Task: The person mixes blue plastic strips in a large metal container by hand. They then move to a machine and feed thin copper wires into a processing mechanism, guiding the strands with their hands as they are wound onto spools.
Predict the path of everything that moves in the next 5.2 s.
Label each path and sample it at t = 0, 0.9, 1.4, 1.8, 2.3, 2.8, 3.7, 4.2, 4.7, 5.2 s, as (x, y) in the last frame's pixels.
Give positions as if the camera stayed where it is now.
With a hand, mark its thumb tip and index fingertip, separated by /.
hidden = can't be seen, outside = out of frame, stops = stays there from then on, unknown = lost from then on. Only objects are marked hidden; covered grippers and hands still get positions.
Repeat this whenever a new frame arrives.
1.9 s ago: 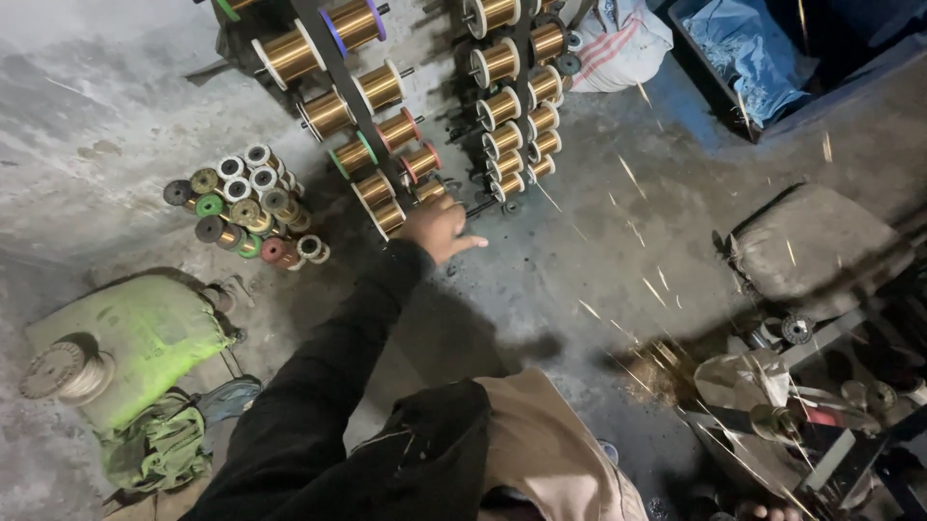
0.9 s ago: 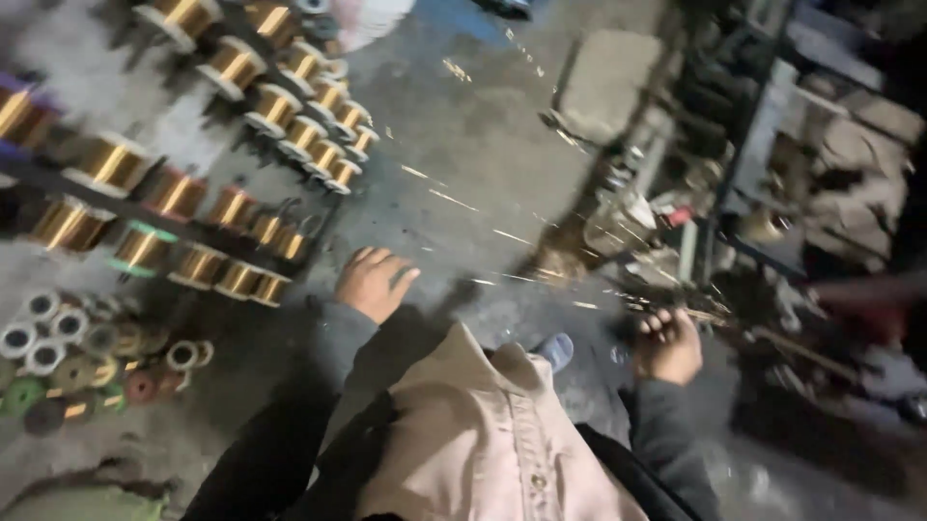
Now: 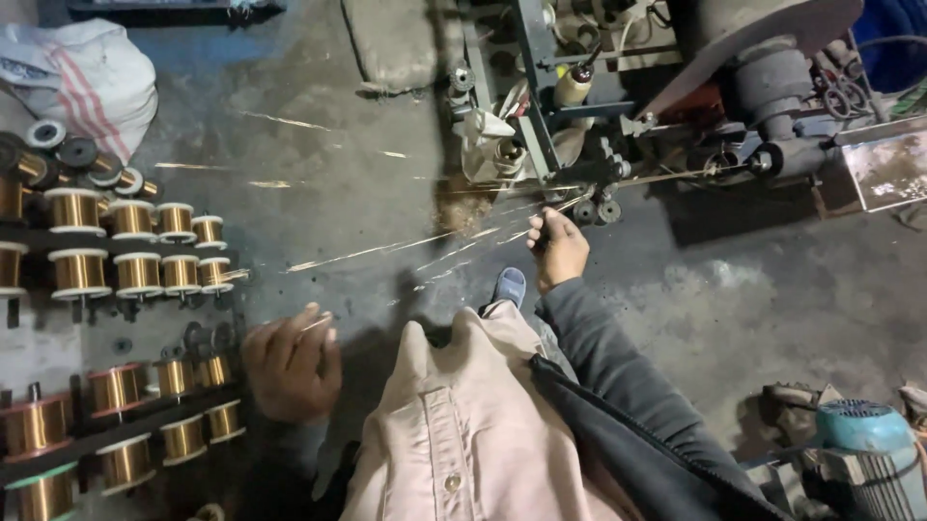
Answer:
thin copper wire strands: (485, 232) (484, 225) (496, 221) (491, 227) (506, 227) (505, 226) (524, 225) (525, 225) (528, 221) (530, 218)
left hand: (329, 333)/(330, 324) (354, 219)/(334, 183) (395, 205)/(383, 179) (395, 197)/(383, 194) (408, 211)/(392, 214) (428, 240)/(412, 244) (463, 273)/(447, 248) (451, 274)/(445, 245) (449, 274)/(445, 244) (442, 277)/(438, 247)
right hand: (548, 213)/(544, 211) (546, 214)/(545, 212) (542, 209)/(542, 208) (543, 206)/(543, 204) (544, 208)/(544, 206) (544, 209)/(542, 208) (552, 207)/(555, 210) (561, 199)/(561, 205) (565, 201)/(566, 196) (575, 177)/(565, 189)

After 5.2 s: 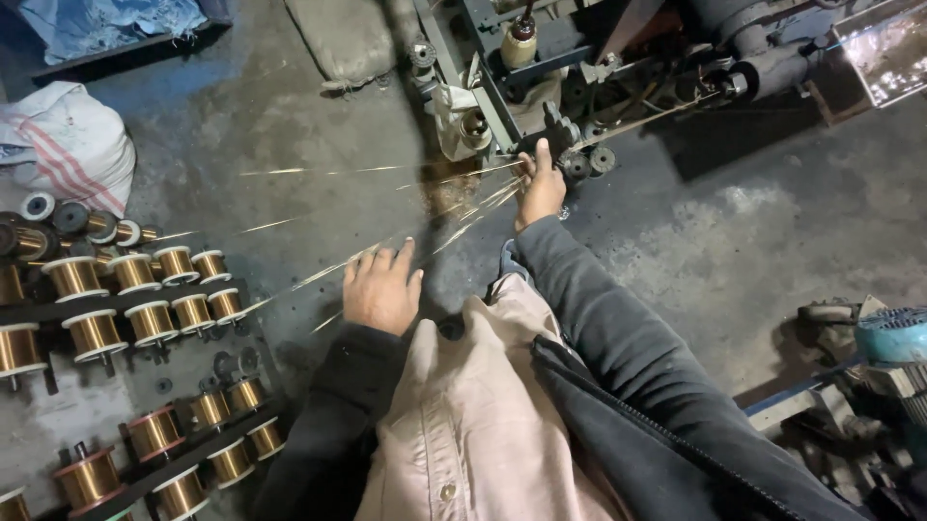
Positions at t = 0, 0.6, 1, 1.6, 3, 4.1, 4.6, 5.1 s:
thin copper wire strands: (481, 205) (478, 209) (478, 208) (480, 208) (479, 211) (490, 205) (496, 194) (517, 183)
left hand: (419, 274)/(409, 245) (419, 280)/(407, 251) (419, 282)/(406, 252) (418, 284)/(406, 253) (423, 284)/(410, 251) (425, 285)/(411, 249) (431, 286)/(414, 246) (436, 289)/(411, 251)
right hand: (540, 140)/(536, 153) (542, 142)/(530, 147) (544, 142)/(530, 148) (544, 142)/(528, 147) (544, 142)/(528, 148) (537, 243)/(547, 229) (611, 204)/(616, 196) (690, 121)/(686, 124)

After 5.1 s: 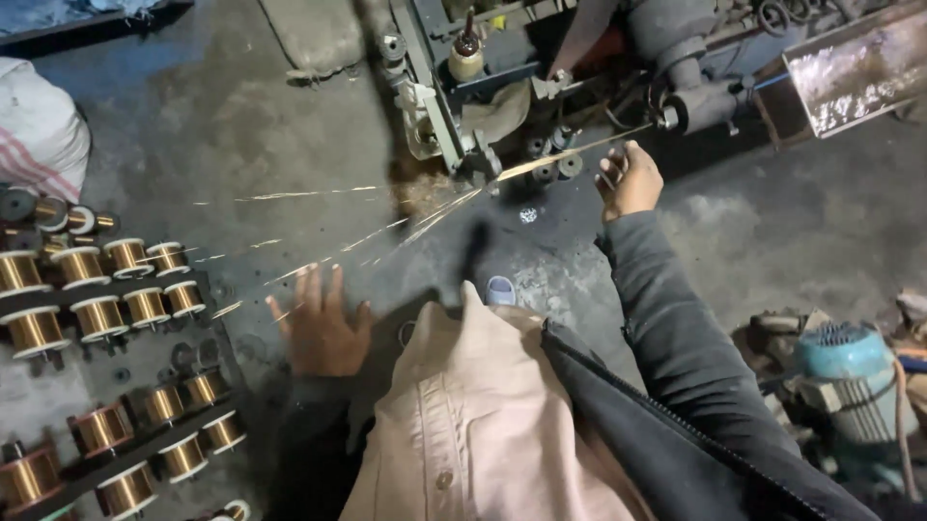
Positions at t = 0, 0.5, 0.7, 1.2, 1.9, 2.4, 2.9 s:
thin copper wire strands: (449, 203) (465, 197) (465, 197) (463, 198) (449, 207) (421, 228) (404, 246)
left hand: (364, 307)/(337, 270) (350, 306)/(335, 291) (352, 308)/(337, 298) (353, 307)/(338, 296) (369, 300)/(353, 289) (347, 285)/(347, 293) (359, 292)/(360, 291)
right hand: (627, 145)/(624, 147) (632, 134)/(623, 136) (630, 133)/(623, 135) (628, 143)/(618, 151) (626, 133)/(635, 146) (608, 174)/(620, 156) (533, 132)/(508, 114)

